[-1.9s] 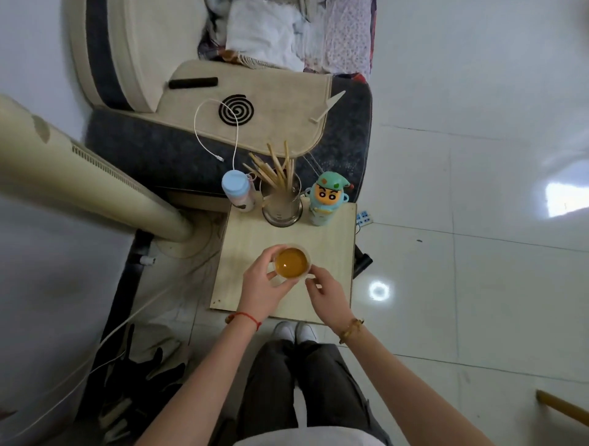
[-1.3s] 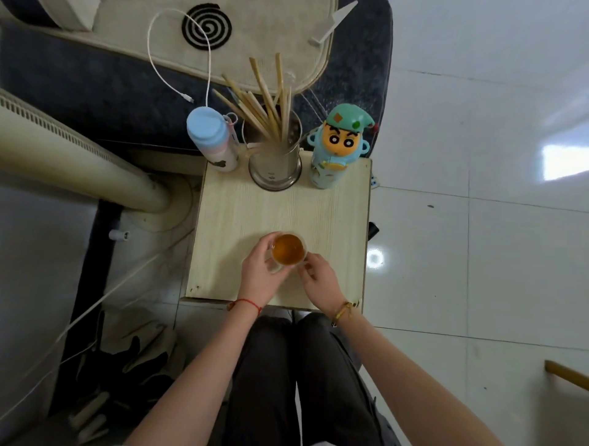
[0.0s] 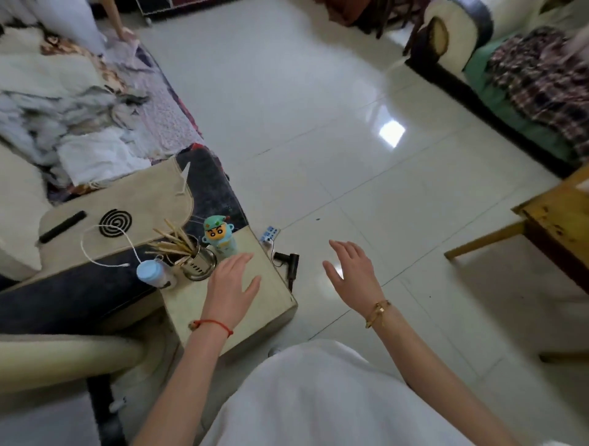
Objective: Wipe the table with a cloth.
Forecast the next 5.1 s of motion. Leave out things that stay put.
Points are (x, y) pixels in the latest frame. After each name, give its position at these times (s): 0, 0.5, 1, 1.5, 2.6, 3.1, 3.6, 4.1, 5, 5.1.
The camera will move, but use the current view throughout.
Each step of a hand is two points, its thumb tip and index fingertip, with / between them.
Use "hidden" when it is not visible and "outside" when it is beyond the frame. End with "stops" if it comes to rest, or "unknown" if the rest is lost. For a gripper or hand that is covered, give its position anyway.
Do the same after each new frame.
left hand: (258, 275)/(251, 252) (409, 304)/(410, 279) outside outside outside outside outside outside outside/(586, 248) (588, 245)/(581, 248)
right hand: (327, 260)/(332, 240) (497, 351)/(507, 331) outside outside outside outside outside outside outside outside

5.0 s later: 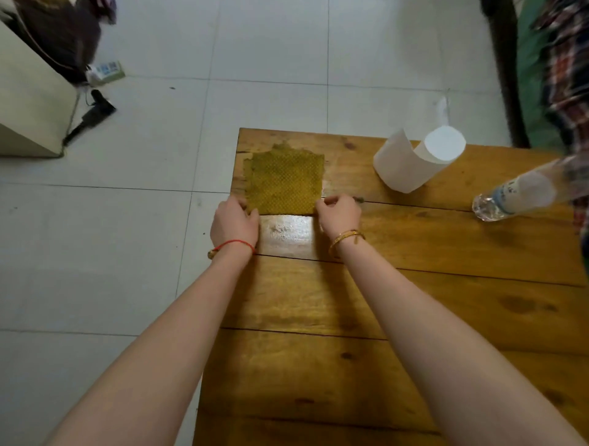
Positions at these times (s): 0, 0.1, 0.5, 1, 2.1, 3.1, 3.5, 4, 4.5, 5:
olive-yellow cloth: (284, 181) (285, 183) (288, 189) (348, 255) (484, 395) (459, 420) (443, 417) (420, 387) (407, 354) (390, 311)
left hand: (253, 207)/(247, 206) (257, 205)/(248, 205) (266, 213)/(260, 213) (289, 284)/(284, 251) (364, 427)/(356, 385) (364, 393)/(358, 358) (353, 381)/(346, 346) (346, 367)/(341, 333) (344, 369)/(340, 333) (340, 367)/(337, 331)
right hand: (319, 199)/(322, 201) (318, 199)/(319, 203) (308, 194)/(313, 201) (375, 259)/(360, 252) outside/(519, 422) (433, 431)/(459, 400) (416, 435)/(437, 398) (394, 409)/(409, 371) (383, 373)/(397, 337) (363, 329)/(377, 295)

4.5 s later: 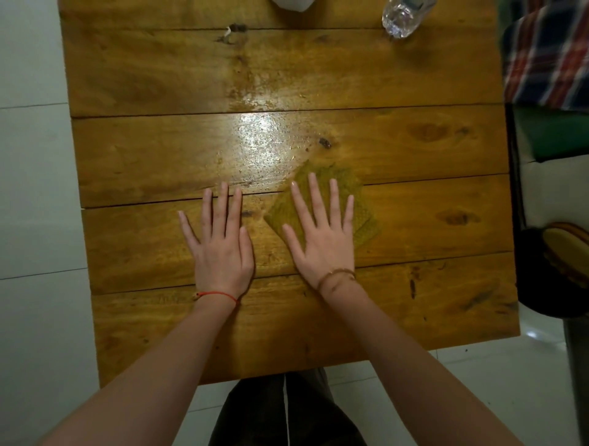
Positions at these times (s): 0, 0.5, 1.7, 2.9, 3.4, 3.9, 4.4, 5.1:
olive-yellow cloth: (321, 209) (299, 166) (318, 236) (316, 235) (363, 180) (353, 142) (362, 160) (346, 211)
left hand: (242, 227)/(234, 190) (239, 226)/(231, 190) (240, 225)/(230, 189) (244, 248)/(232, 211) (223, 212)/(209, 176) stops
right hand: (287, 225)/(300, 186) (260, 182)/(274, 144) (283, 254)/(294, 214) (278, 242)/(298, 204) (329, 171)/(354, 141) (320, 134)/(345, 103) (330, 154)/(353, 124) (308, 203)/(334, 174)

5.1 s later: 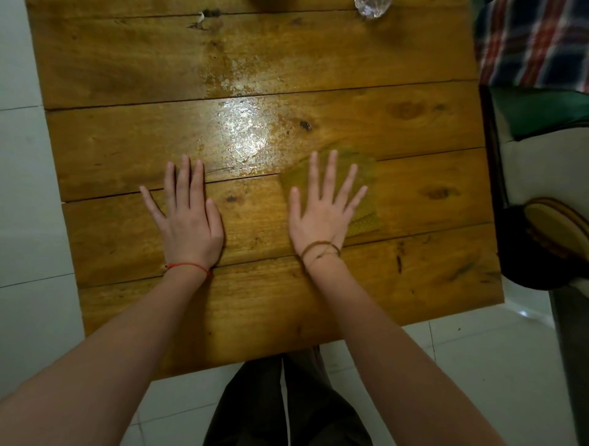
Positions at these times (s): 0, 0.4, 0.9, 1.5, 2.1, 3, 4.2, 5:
olive-yellow cloth: (331, 193) (355, 255) (304, 219) (283, 156) (284, 257) (288, 260) outside outside
left hand: (208, 198)/(194, 161) (209, 199)/(196, 164) (208, 201)/(195, 165) (208, 200)/(194, 162) (235, 260)/(227, 252) (258, 281)/(248, 260) outside (28, 35)/outside
right hand: (294, 188)/(318, 157) (320, 261)/(335, 225) (272, 238)/(281, 199) (248, 162)/(269, 127) (261, 265)/(278, 230) (314, 264)/(317, 256) outside (162, 25)/(173, 0)

